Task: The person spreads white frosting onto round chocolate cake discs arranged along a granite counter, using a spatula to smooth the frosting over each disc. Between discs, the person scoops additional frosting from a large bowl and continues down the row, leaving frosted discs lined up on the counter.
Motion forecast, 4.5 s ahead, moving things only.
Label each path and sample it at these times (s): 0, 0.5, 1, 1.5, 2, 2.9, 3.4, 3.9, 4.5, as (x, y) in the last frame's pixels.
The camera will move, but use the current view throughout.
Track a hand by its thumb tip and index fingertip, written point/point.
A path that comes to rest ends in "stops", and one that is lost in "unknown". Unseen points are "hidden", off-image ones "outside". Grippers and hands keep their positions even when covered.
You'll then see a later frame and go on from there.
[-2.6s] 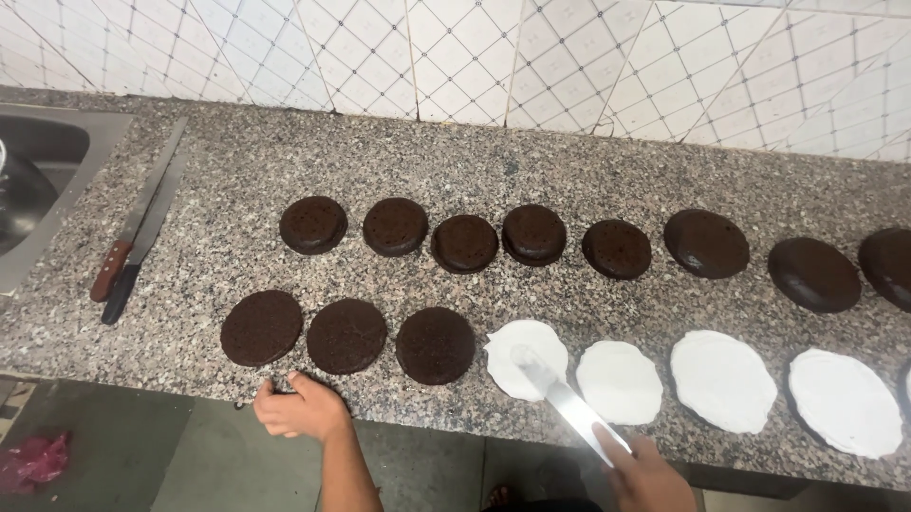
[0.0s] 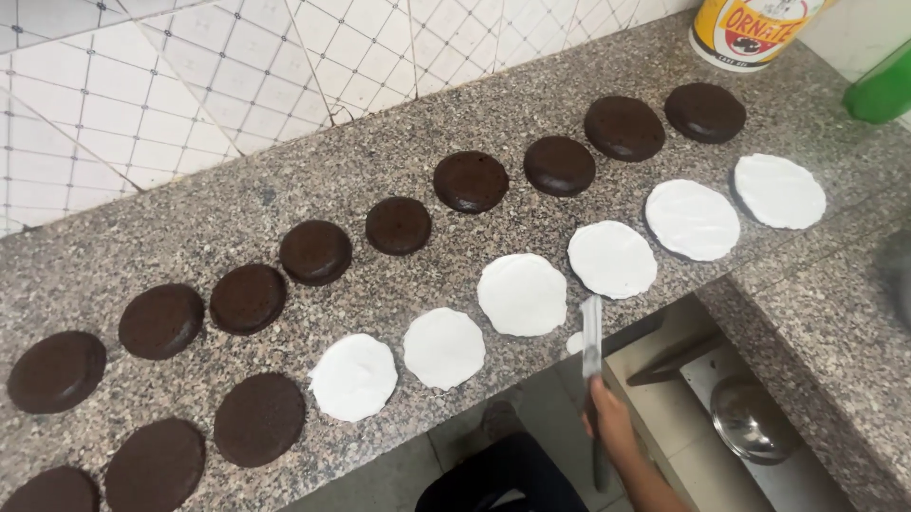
metal frosting spatula: (594, 381) (654, 412) (558, 433) (574, 373) (424, 383) (418, 391) (433, 388) (435, 402) (453, 369)
right hand: (597, 384)/(587, 410) (662, 432)/(671, 458) (595, 451)/(600, 459) (510, 390)/(500, 383) (463, 415)/(449, 376) (461, 426)/(445, 385) (479, 428)/(456, 389) (480, 438)/(467, 395) (493, 416)/(467, 384)

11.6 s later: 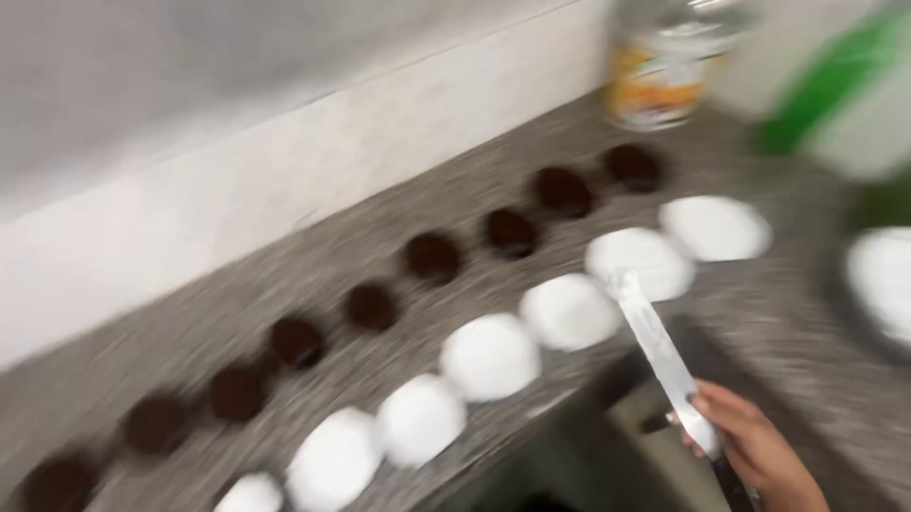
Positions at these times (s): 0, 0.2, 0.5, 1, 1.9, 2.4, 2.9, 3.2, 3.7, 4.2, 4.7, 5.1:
metal frosting spatula: (680, 391) (495, 434) outside outside outside outside outside outside (349, 504) outside outside outside
right hand: (700, 396)/(679, 385) (532, 478)/(520, 467) outside outside outside outside outside outside outside/(364, 508) outside outside outside

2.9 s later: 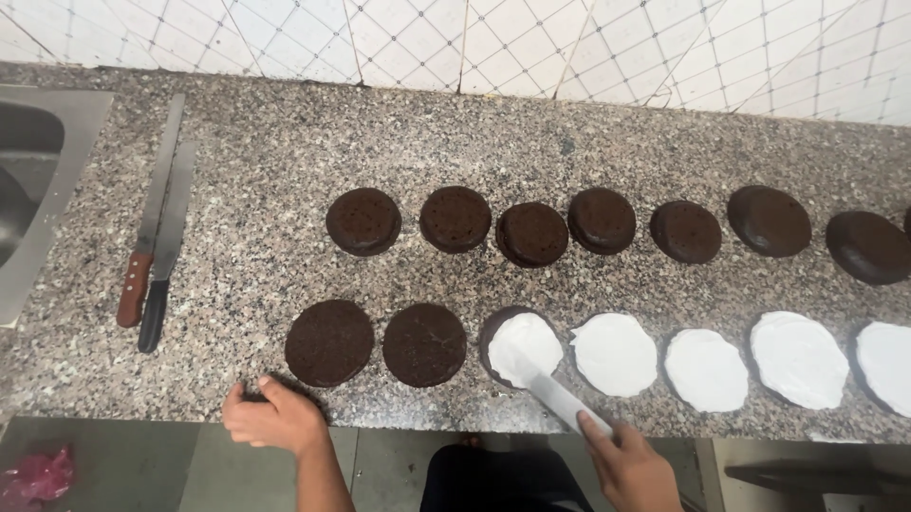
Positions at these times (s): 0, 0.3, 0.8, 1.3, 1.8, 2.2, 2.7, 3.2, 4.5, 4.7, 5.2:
metal frosting spatula: (569, 408) (557, 395) (582, 388) (570, 397) (566, 395) (574, 398) (573, 401) (571, 408) (550, 426) (586, 418) (579, 409)
right hand: (590, 451)/(582, 412) (588, 450)/(586, 407) (596, 441)/(595, 401) (600, 454)/(589, 407) (591, 445)/(586, 395) (599, 451)/(595, 403) (596, 461)/(593, 411) (593, 469)/(586, 420) (576, 493)/(578, 449) (604, 481)/(596, 439) (595, 473)/(590, 433)

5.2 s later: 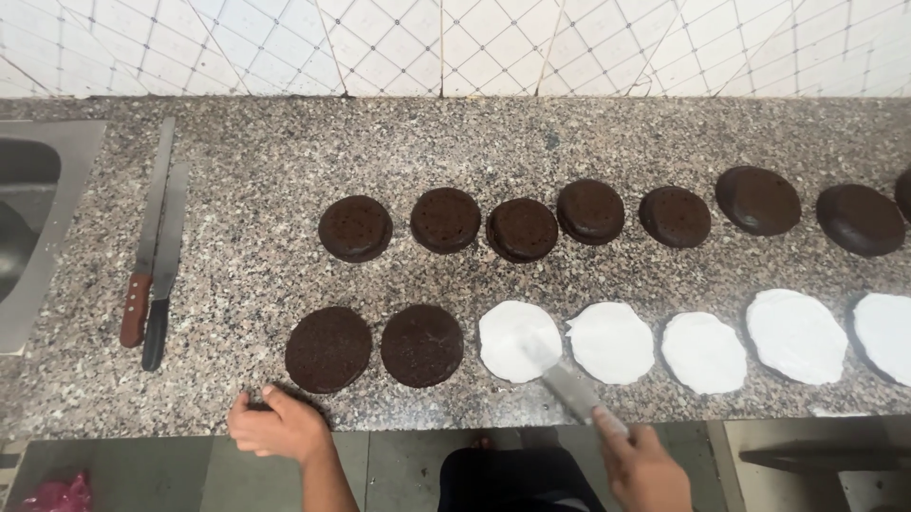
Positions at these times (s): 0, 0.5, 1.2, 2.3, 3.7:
metal frosting spatula: (579, 398) (576, 399) (552, 385) (566, 412) (562, 397)
right hand: (600, 460)/(592, 421) (602, 450)/(591, 406) (570, 430)/(570, 388) (593, 469)/(586, 424) (586, 452)/(581, 411)

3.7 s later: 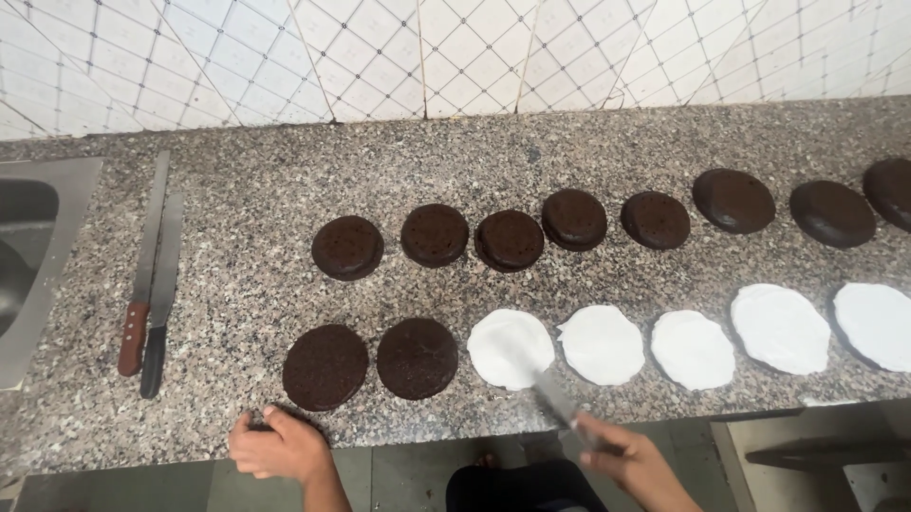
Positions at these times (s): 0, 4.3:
metal frosting spatula: (558, 402) outside
right hand: (585, 457)/(578, 415) outside

